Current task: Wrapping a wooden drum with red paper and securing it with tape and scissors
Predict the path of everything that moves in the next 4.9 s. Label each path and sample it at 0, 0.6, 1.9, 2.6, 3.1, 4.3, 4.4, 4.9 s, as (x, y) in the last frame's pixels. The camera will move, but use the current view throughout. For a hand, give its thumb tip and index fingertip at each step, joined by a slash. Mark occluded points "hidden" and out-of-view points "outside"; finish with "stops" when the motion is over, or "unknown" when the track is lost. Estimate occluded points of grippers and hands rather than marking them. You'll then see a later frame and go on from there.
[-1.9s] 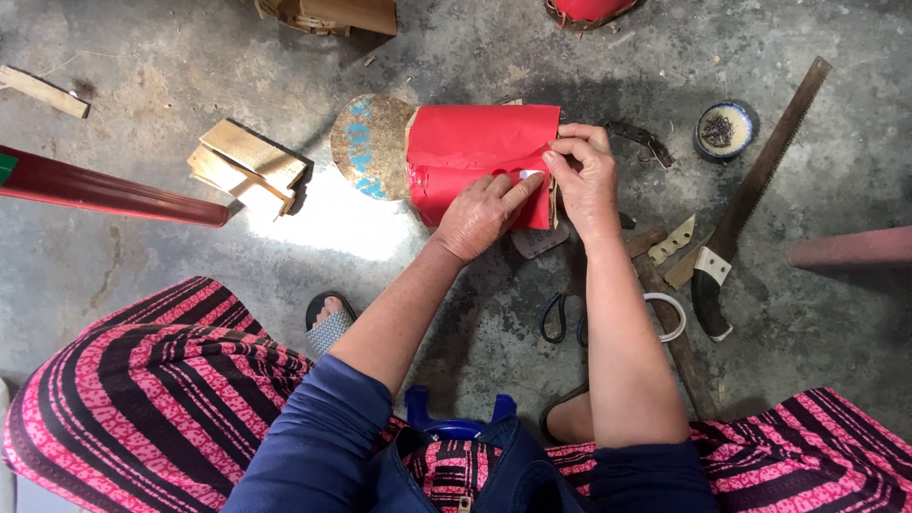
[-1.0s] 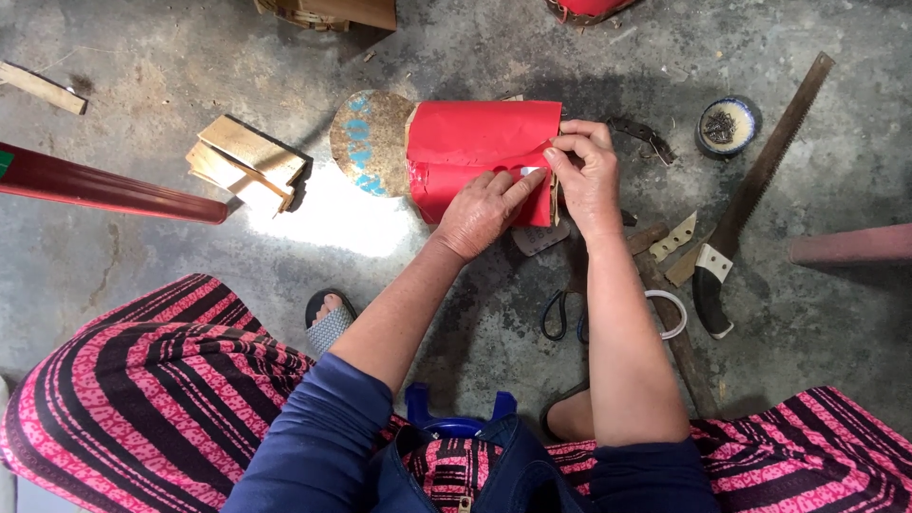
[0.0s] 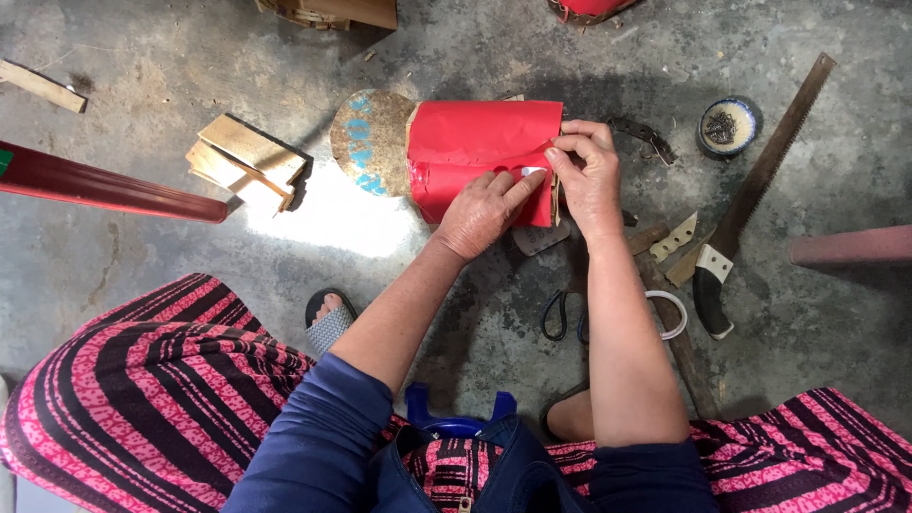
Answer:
left hand: (523, 195)/(540, 173) (522, 195)/(539, 172) (533, 168)/(521, 168) stops

